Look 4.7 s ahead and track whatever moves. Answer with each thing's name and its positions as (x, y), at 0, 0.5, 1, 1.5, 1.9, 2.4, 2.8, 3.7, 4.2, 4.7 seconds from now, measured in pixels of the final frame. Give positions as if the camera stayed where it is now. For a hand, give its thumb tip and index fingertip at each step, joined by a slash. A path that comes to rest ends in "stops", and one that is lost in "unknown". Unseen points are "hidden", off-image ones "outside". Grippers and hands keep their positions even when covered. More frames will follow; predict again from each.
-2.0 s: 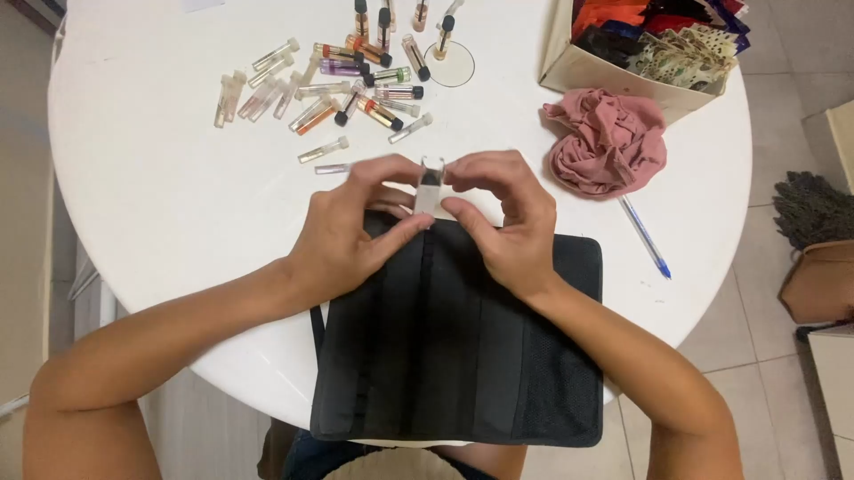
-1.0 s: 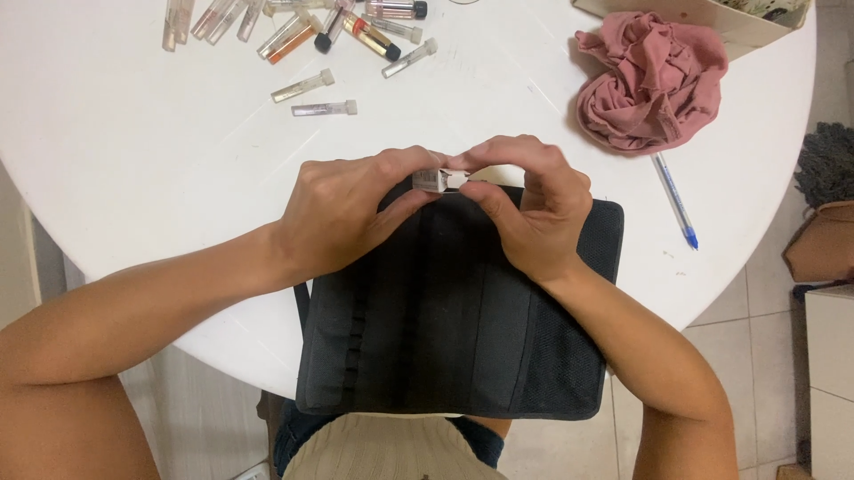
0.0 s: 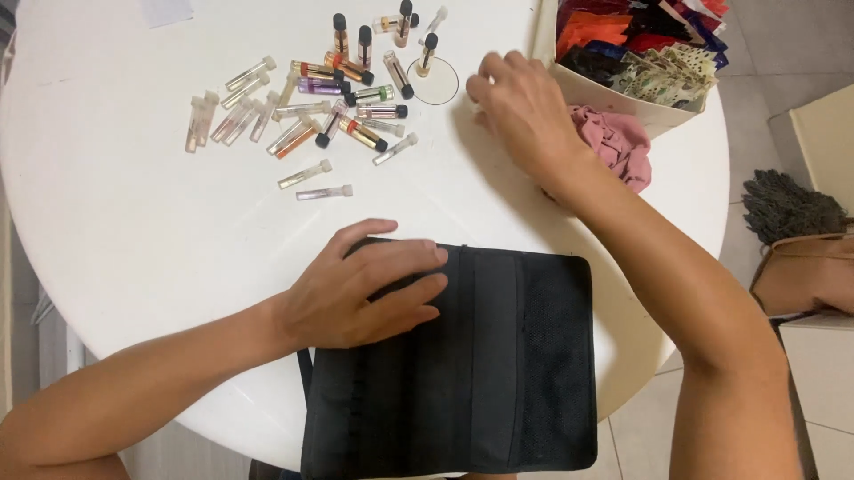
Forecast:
black roll-up organizer case: (450, 360) (450, 360) (445, 347) (447, 347) (450, 350) (459, 351) (471, 331) stops
black-capped vial with yellow label: (427, 56) (432, 142) (440, 262) (455, 246) (447, 264) (441, 259) (434, 255) (424, 264) (409, 270) (394, 281)
left hand: (435, 306)/(438, 281) (373, 201)/(375, 201) (368, 231)/(367, 231) (394, 245)/(421, 244) (390, 229)/(408, 247) (418, 252)/(422, 255) (415, 257)/(413, 262) (403, 267)/(399, 268) (387, 302)/(354, 268) (381, 296)/(357, 275)
right hand: (481, 103)/(485, 94) (510, 133)/(515, 185) (451, 255)/(450, 237) (463, 244)/(474, 232) (453, 269)/(455, 257) (448, 265)/(442, 255) (438, 262)/(436, 255) (414, 274)/(418, 256) (413, 271)/(429, 247) (409, 281)/(423, 267)

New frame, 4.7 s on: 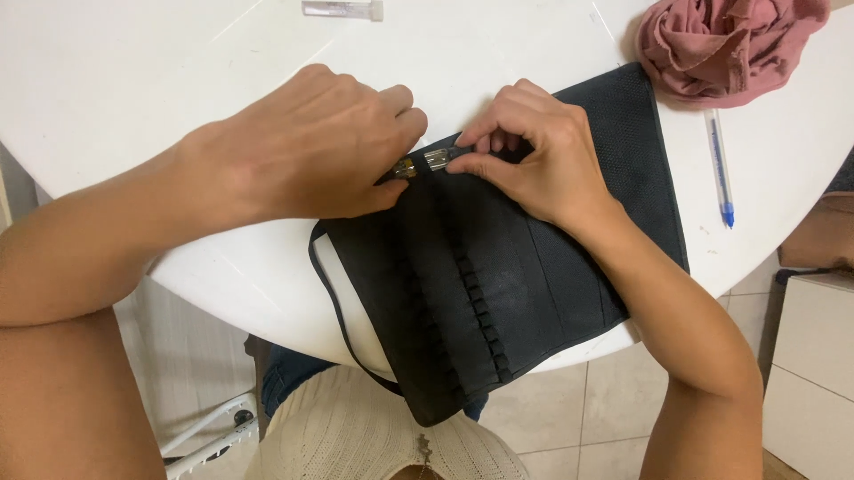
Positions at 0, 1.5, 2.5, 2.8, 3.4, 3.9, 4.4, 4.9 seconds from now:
black roll-up organizer case: (502, 244) (471, 252) (480, 252) (479, 244) (481, 246) (481, 255) (466, 255) (440, 248)
black-capped vial with yellow label: (428, 161) (451, 126) (411, 119) stops
black-capped vial with pale pink label: hidden hidden hidden (514, 130) (475, 159) (458, 154) stops
left hand: (403, 179)/(376, 147) (422, 129)/(389, 122) (429, 93)/(408, 87) (444, 115)/(421, 143) (456, 108)/(420, 135) (445, 148)/(435, 149) (422, 124)/(394, 136) (410, 110)/(396, 124)
right hand: (442, 165)/(465, 149) (470, 137)/(478, 117) unknown

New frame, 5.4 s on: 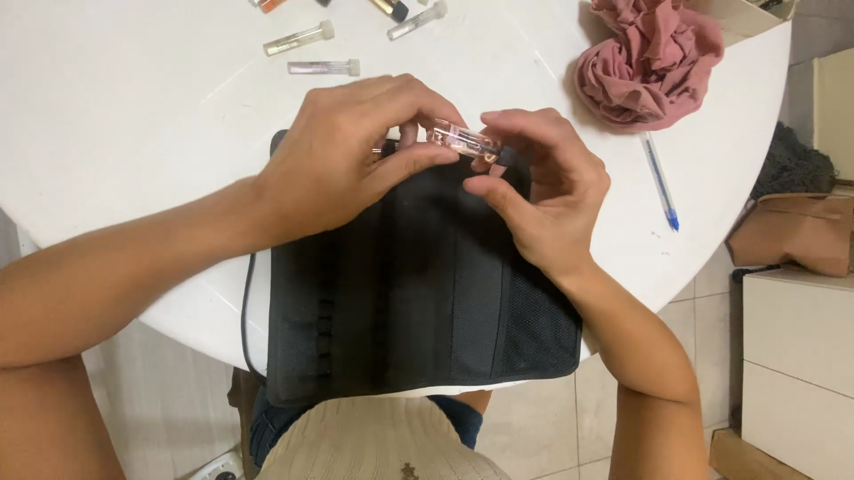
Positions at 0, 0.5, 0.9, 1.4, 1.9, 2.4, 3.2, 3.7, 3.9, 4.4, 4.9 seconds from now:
black roll-up organizer case: (427, 267) (427, 267) (433, 264) (434, 265) (443, 280) (442, 270) stops
black-capped vial with pale pink label: (467, 141) (479, 154) (453, 165) (450, 182) (415, 210) (355, 206) (344, 202) (320, 199) (325, 201) (357, 208) (371, 209)
left hand: (453, 153)/(453, 134) (452, 161)/(464, 147) (380, 193)/(379, 189) (407, 199)/(388, 177) (392, 182)/(386, 192) (350, 194)/(331, 193) (337, 201)/(321, 194) (339, 207)/(318, 193) (347, 207)/(316, 195) (347, 207)/(334, 196) (332, 181)/(337, 205)
right hand: (468, 173)/(493, 128) (487, 158)/(498, 142) (467, 171)/(475, 153) (449, 195)/(462, 175) (416, 221)/(420, 203) (399, 206)/(385, 217) (394, 193)/(393, 215) (373, 212)/(401, 218) (364, 218)/(393, 212) (392, 206)/(394, 213) (384, 204)/(393, 202)

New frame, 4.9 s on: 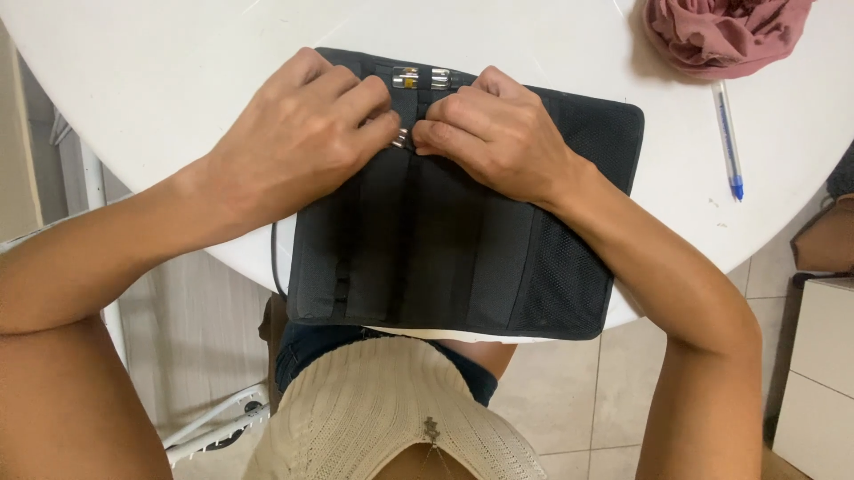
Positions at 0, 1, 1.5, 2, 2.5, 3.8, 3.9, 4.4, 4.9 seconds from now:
black-capped vial with pale pink label: (402, 137) (410, 123) (428, 136) stops
black-capped vial with red and gold label: hidden hidden outside outside (383, 177) (394, 165) (395, 166) (419, 161) (425, 167)
left hand: (363, 102)/(367, 127) (407, 132)/(394, 113) (397, 18)/outside (399, 81)/(402, 28) (359, 164)/(369, 163) (372, 161)/(407, 155) (373, 164)/(403, 154) (402, 179)/(410, 145) (422, 190)/(407, 143)
right hand: (414, 127)/(424, 127) (418, 120)/(422, 121) outside (427, 57)/(453, 42) (417, 154)/(400, 155) (410, 159)/(421, 149) (411, 161)/(420, 149) (415, 156)/(422, 145) outside

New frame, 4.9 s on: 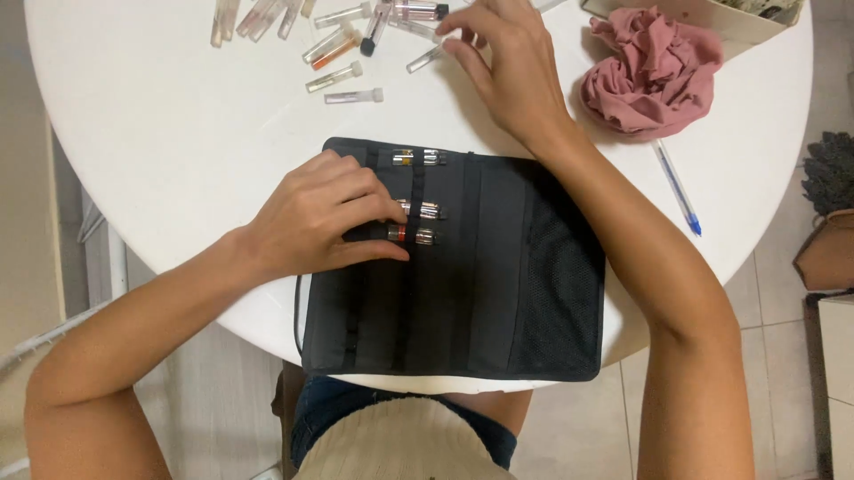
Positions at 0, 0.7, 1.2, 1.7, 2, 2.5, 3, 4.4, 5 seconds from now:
black-capped clear pinkish vial: (420, 11) (415, 95) (413, 257) (381, 264) (388, 261) (394, 264) (407, 275) (432, 259) (432, 259)
black-capped vial with purple tint: (375, 29) (375, 29) hidden hidden hidden hidden hidden hidden (417, 154)
left hand: (411, 255)/(395, 219) (383, 164)/(374, 113) (399, 247)/(388, 238) (343, 235)/(361, 250) (340, 235)/(365, 247) (381, 256)/(379, 250) (406, 281)/(394, 259) unknown
right hand: (445, 38)/(443, 34) (442, 103)/(442, 84) (429, 263)/(433, 252) (422, 242)/(416, 263) (415, 251)/(417, 270) (411, 261)/(413, 269) (410, 258)/(412, 261) (474, 157)/(478, 163) (446, 173)/(450, 151)

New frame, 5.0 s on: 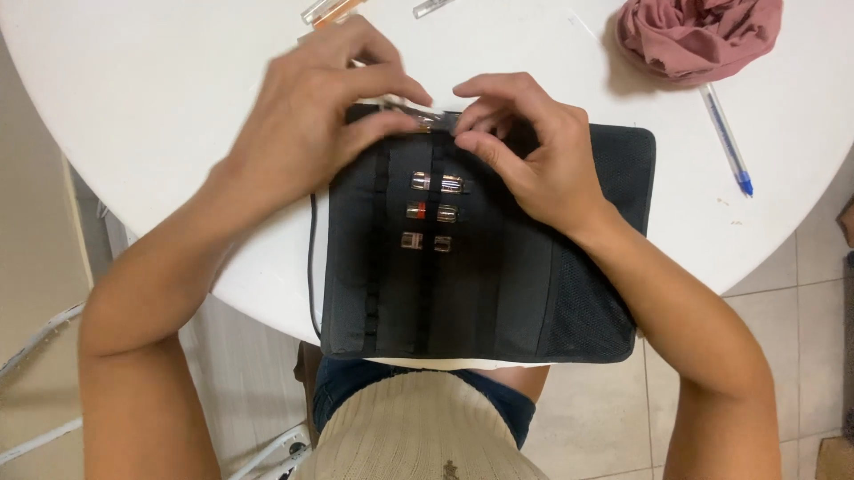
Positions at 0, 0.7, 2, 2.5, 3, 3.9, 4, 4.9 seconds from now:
black roll-up organizer case: (486, 240) (480, 236) (512, 228) (518, 221) (510, 224) (531, 220) (526, 216) (532, 208)
black-capped vial with purple tint: (420, 115) (394, 149) (426, 143) (438, 138) (502, 131) (583, 197) (573, 229) (554, 255)
left hand: (422, 127)/(426, 103) (395, 157)/(395, 137) (435, 151)/(435, 130) (426, 149)/(447, 129) (448, 177)/(449, 123) (470, 247)/(480, 237) (501, 239)/(507, 245) (535, 265)/(526, 267)
right hand: (455, 135)/(458, 109) (430, 149)/(442, 157) (452, 132)/(454, 136) (478, 137)/(471, 128) (518, 129)/(516, 120) (582, 181)/(567, 193) (577, 213)/(564, 216) (562, 250)/(551, 247)

